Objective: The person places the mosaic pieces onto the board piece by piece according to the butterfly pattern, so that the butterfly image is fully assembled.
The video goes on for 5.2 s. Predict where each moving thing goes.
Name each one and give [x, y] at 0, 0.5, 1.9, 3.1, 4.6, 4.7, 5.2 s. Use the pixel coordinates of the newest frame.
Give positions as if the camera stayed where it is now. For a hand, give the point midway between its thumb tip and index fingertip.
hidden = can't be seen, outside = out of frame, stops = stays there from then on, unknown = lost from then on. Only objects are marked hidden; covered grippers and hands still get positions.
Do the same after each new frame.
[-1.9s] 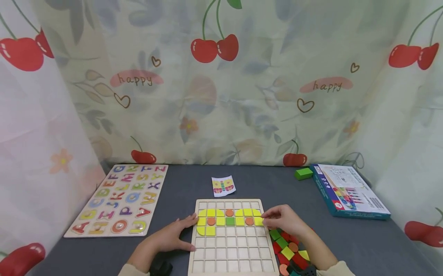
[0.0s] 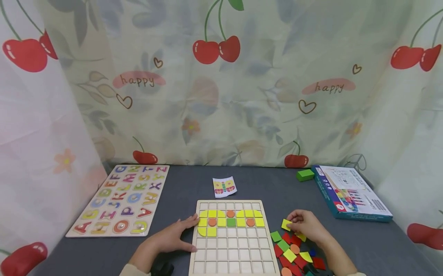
yellow square tile: [287, 225] [266, 222] [222, 231] stops
green square tile: [276, 236] [276, 236] [276, 236] [275, 236] [269, 231] [265, 229] [240, 229]
right hand: [284, 221] [263, 215] [224, 225] [270, 227] [268, 223] [264, 222] [240, 221]

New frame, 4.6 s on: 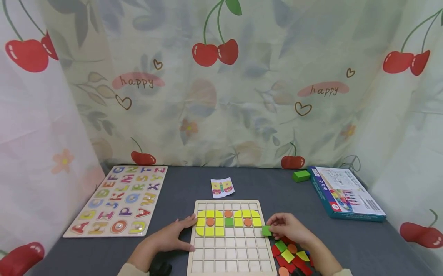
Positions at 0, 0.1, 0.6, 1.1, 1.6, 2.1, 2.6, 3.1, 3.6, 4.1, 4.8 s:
green square tile: [267, 231] [262, 229] [237, 229] [230, 231] stops
right hand: [265, 222] [261, 221] [238, 221] [231, 225] [232, 223] [249, 222] [273, 228] [283, 247] stops

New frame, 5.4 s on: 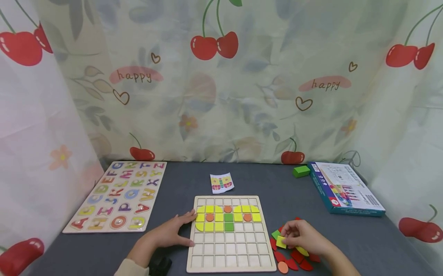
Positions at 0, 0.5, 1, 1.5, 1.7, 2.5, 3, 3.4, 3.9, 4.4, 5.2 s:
yellow square tile: [282, 242] [259, 228] [240, 226] stops
yellow square tile: [297, 228] [297, 228] [297, 228] [297, 228] [297, 228] [297, 229] [297, 229] [296, 230] [283, 223] [262, 222] [249, 226]
right hand: [278, 236] [256, 221] [239, 220] [243, 219] [254, 216] [293, 222] [295, 228] [293, 225] [280, 217] [260, 215] [249, 219]

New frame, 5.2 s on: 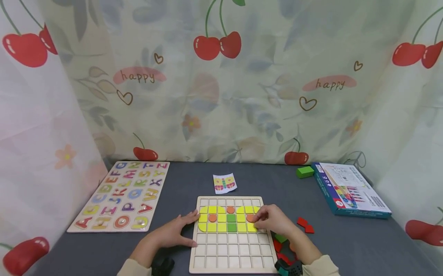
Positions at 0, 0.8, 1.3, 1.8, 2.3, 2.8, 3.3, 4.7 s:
yellow quarter-circle tile: [306, 252] [306, 252] [305, 252] [305, 251] [307, 251] [291, 240] [268, 230] [260, 227]
right hand: [252, 220] [284, 228] [299, 242] [301, 246] [302, 245] [287, 234] [265, 223] [270, 220]

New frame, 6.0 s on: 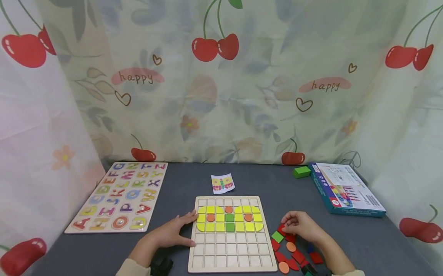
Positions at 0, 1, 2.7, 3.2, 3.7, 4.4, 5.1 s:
red quarter-circle tile: [282, 229] [261, 235] stops
red square tile: [290, 237] hidden [290, 237] [290, 237] [286, 237] [261, 231] [252, 236]
right hand: [278, 223] [256, 227] [288, 234] [287, 234] [283, 230] [260, 222] [249, 229]

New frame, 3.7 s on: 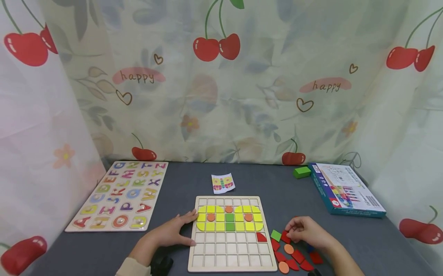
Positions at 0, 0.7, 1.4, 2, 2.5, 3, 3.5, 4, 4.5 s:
red square tile: [286, 237] [262, 230] [252, 236] stops
red square tile: [299, 220] [299, 220] [299, 220] [299, 220] [299, 220] [299, 220] [298, 221] [288, 216] [266, 222]
right hand: [283, 230] [260, 222] [249, 228] [255, 224] [277, 212] [295, 217] [296, 217] [285, 210] [263, 213]

